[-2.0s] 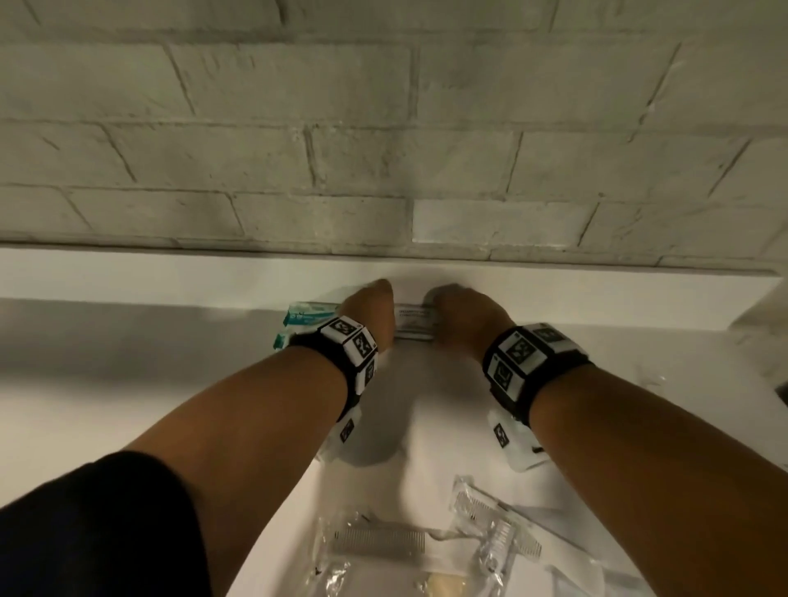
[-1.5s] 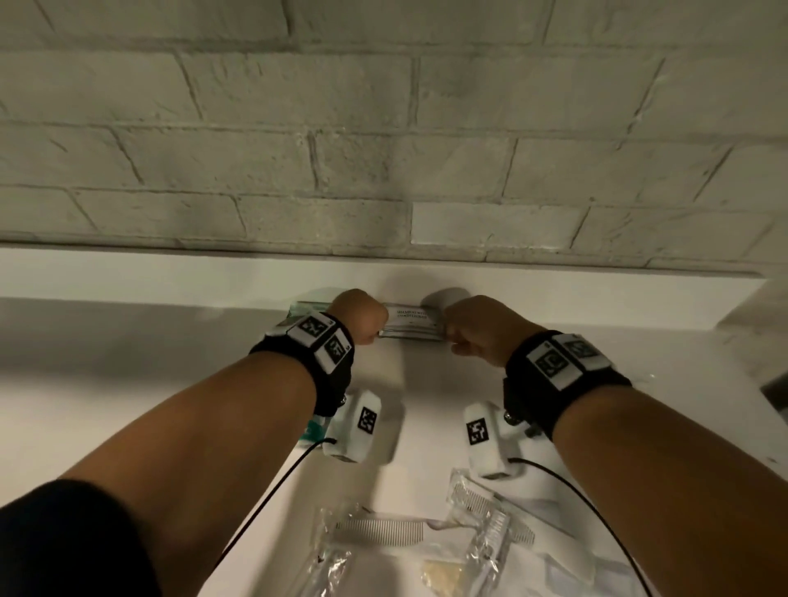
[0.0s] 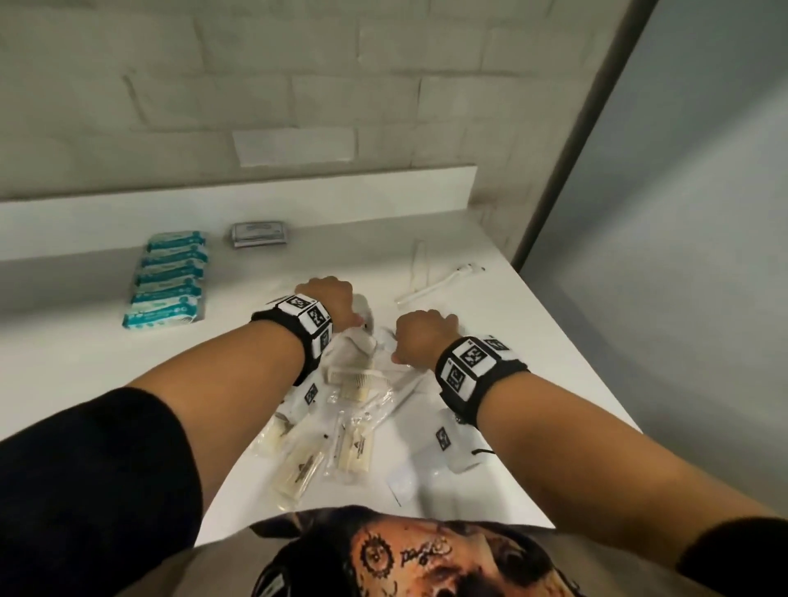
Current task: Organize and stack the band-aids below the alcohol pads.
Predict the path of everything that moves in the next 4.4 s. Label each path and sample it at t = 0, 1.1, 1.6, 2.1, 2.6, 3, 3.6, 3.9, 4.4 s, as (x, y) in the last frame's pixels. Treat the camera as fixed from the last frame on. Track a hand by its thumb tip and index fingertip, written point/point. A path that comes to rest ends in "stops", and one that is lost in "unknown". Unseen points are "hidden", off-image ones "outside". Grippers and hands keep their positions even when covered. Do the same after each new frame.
bunch of white band-aids: hidden (430, 375) (508, 345) (503, 408) (435, 310) (327, 329) (219, 318) (166, 316) (136, 330)
left hand: (364, 322)/(344, 305) (435, 384)/(421, 383) (445, 476)/(426, 434) (444, 478)/(425, 430) (418, 295)/(446, 299) (348, 325)/(360, 321) (251, 331)/(251, 310) (203, 313)/(226, 294) (164, 322)/(181, 309)
right hand: (399, 345)/(405, 338) (474, 334)/(488, 317) (523, 364)/(513, 340) (516, 433)/(512, 401) (436, 323)/(453, 291) (344, 364)/(349, 291) (275, 322)/(273, 294) (270, 296)/(285, 307) (159, 373)/(172, 326)

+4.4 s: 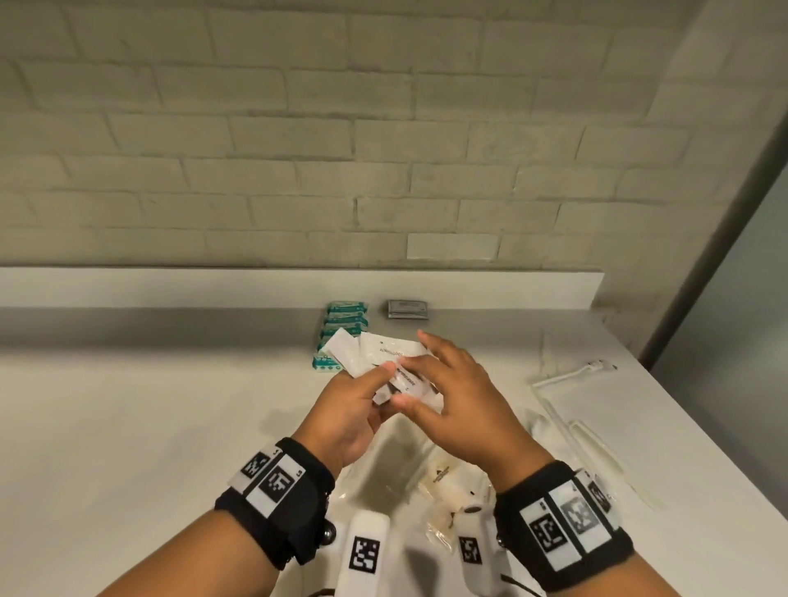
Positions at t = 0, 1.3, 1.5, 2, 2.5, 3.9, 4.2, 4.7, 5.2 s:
bunch of white band-aids: (379, 363) (488, 359) (486, 351) (498, 338) (475, 341) (538, 329) (502, 358) (529, 346) (494, 343)
left hand: (394, 361)/(410, 353) (502, 363)/(498, 346) (492, 346)/(495, 341) (493, 347)/(489, 335) (477, 343)/(475, 324) (483, 355)/(477, 346) (468, 356)/(479, 342) (461, 360)/(457, 342) (461, 316)/(463, 319)
right hand: (397, 395)/(396, 365) (500, 340)/(505, 362) (488, 364)/(492, 356) (504, 338)/(494, 325) (515, 364)/(493, 363) (519, 321)/(516, 316) (487, 367)/(474, 342) (513, 363)/(515, 341) (477, 346)/(475, 327)

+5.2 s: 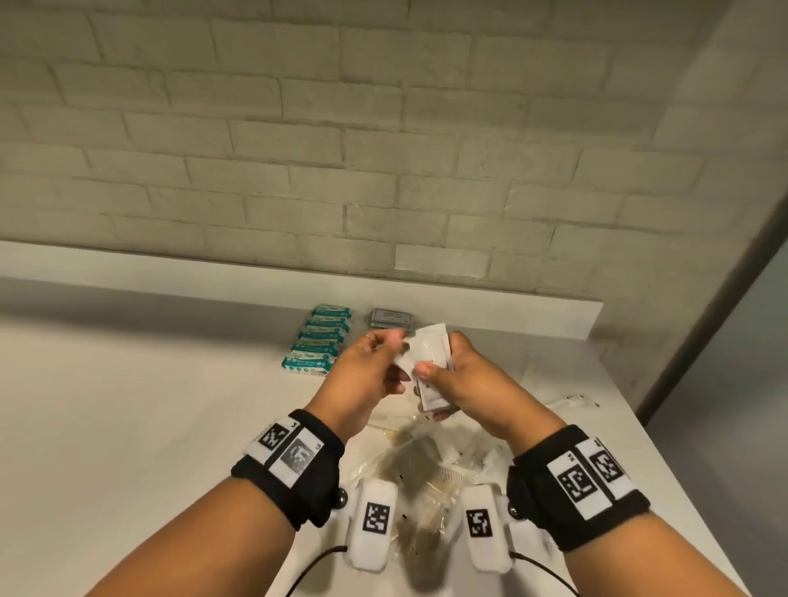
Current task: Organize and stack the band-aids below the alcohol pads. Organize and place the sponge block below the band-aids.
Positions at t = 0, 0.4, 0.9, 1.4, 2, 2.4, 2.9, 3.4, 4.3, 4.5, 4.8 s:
bunch of white band-aids: (428, 362) (392, 360) (386, 390) (365, 350) (396, 351) (389, 335) (389, 340) (385, 344) stops
bunch of wrapped beige sponge blocks: hidden hidden hidden hidden hidden hidden hidden (404, 544) (404, 544) (404, 544) (397, 482)
left hand: (402, 331)/(409, 334) (407, 339)/(424, 343) (407, 378)/(418, 379) (375, 328)/(380, 327) (392, 347)/(394, 321) (377, 344)/(377, 342) (381, 357)/(382, 343) (378, 388)/(371, 377) (402, 447)/(390, 413) (383, 417)/(376, 408) (400, 485)/(381, 477)
right hand: (414, 363)/(419, 344) (396, 372)/(423, 315) (379, 425)/(368, 302) (374, 355)/(386, 331) (396, 353)/(401, 359) (383, 339)/(395, 348) (392, 356)/(387, 345) (430, 387)/(432, 375) (462, 496)/(447, 465) (464, 499)/(459, 466) (457, 437)/(481, 424)

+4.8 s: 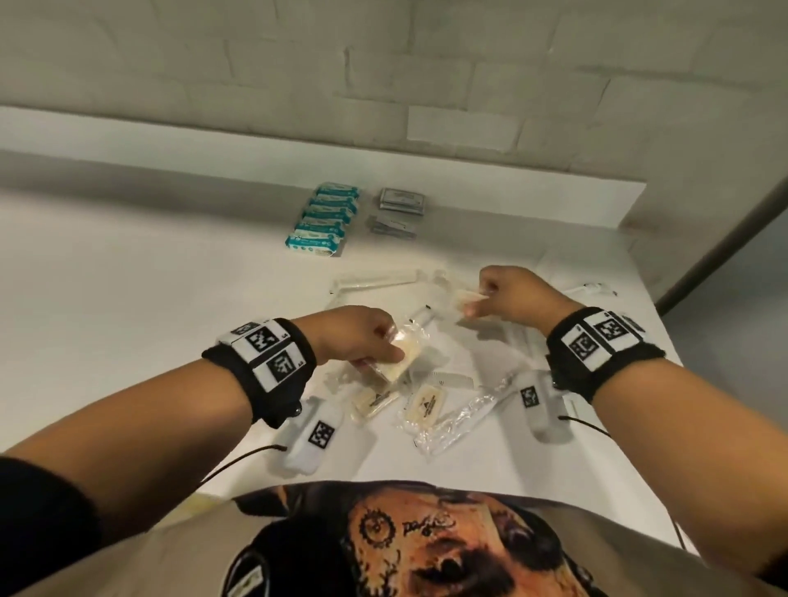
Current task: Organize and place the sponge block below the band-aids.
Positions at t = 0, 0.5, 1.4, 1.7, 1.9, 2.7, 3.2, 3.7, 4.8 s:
bunch of wrapped beige sponge blocks: (401, 357) (391, 376) (413, 354) (391, 307) (373, 291) (354, 287) (313, 292) (308, 305) (299, 314)
left hand: (401, 354)/(382, 346) (388, 369)/(370, 329) (413, 393)/(386, 371) (387, 299)/(408, 294) (384, 295)/(391, 284) (332, 298)/(329, 264) (283, 286)/(299, 274) (272, 264)/(293, 286) (277, 324)/(279, 316)
right hand: (462, 315)/(488, 302) (434, 422)/(395, 389) (443, 349)/(447, 343) (413, 318)/(418, 298) (389, 304)/(409, 297) (355, 274)/(355, 274) (350, 347)/(354, 332) (318, 281)/(318, 280) (335, 330)/(344, 323)

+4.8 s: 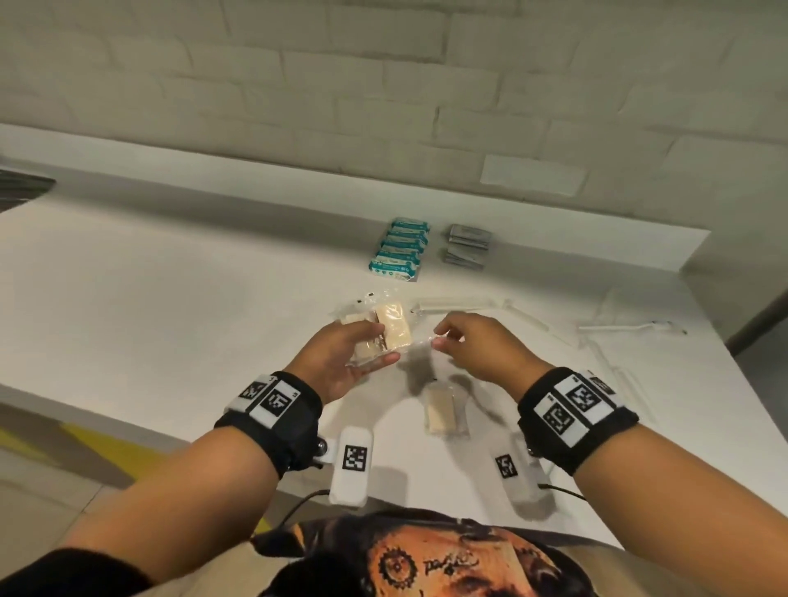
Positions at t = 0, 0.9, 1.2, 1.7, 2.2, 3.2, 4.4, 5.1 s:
bunch of wrapped beige sponge blocks: (382, 330) (395, 302) (352, 330) (364, 329) (372, 328) (446, 406) (450, 410) (452, 387)
left hand: (387, 331)/(388, 324) (398, 312)/(387, 300) (376, 313)/(374, 310) (370, 329)/(373, 320) (379, 292)/(393, 319) (375, 323)/(391, 317) (442, 409)/(436, 419) (462, 412)/(440, 351)
right hand: (432, 341)/(436, 336) (418, 313)/(429, 306) (455, 325)/(455, 330) (431, 342)/(436, 339) (417, 309)/(420, 313) (441, 373)/(446, 370) (448, 398)/(468, 414) (447, 420)/(460, 390)

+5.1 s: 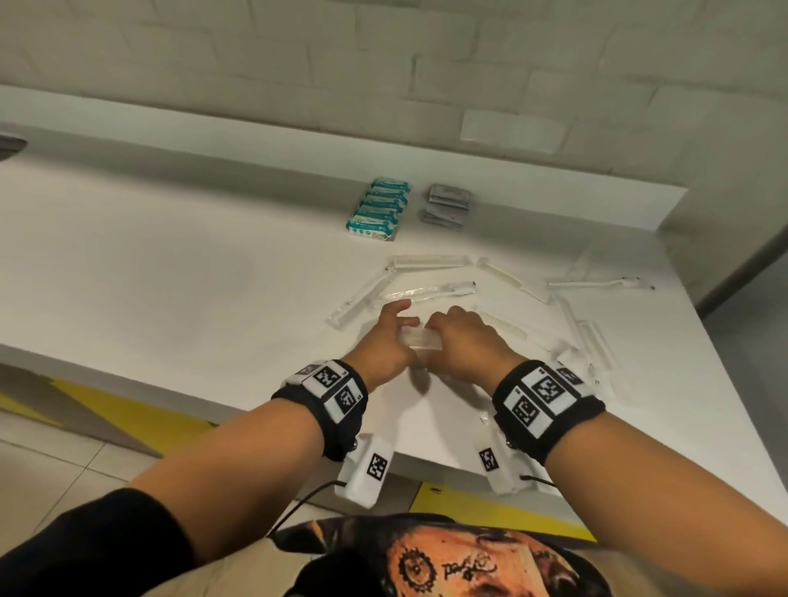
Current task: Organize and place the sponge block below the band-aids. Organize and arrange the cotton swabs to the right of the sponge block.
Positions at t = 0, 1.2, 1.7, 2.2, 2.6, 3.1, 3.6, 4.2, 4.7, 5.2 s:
bunch of wrapped beige sponge blocks: (421, 338) (435, 234) (432, 226) (434, 239) stops
long wrapped cotton swab: (359, 297) (359, 297) (359, 297) (359, 297) (372, 287) (433, 250) (538, 385) (557, 259) (551, 281) (542, 253)
long wrapped cotton swab: (425, 293) (425, 293) (425, 293) (425, 293) (416, 304) (540, 251) (585, 332) (590, 272) (566, 251) (582, 228)
long wrapped cotton swab: (600, 283) (600, 283) (600, 283) (600, 283) (600, 283) (600, 283) (600, 283) (585, 270) (572, 258) (592, 242)
left hand: (427, 360)/(409, 304) (436, 254)/(424, 240) (426, 234)/(424, 237) (421, 222)/(411, 225) (377, 307)/(369, 284) (419, 272)/(428, 266) (563, 399)/(534, 367) (540, 273)/(527, 272) (526, 283)/(526, 273) (565, 260)/(545, 264)
right hand: (413, 367)/(427, 341) (437, 243)/(441, 241) (433, 226)/(437, 226) (439, 238)/(449, 238) (433, 313)/(432, 299) (553, 278)/(554, 263) (582, 366)/(607, 364) (619, 283)/(602, 267) (595, 272)/(582, 262) (590, 251)/(591, 243)

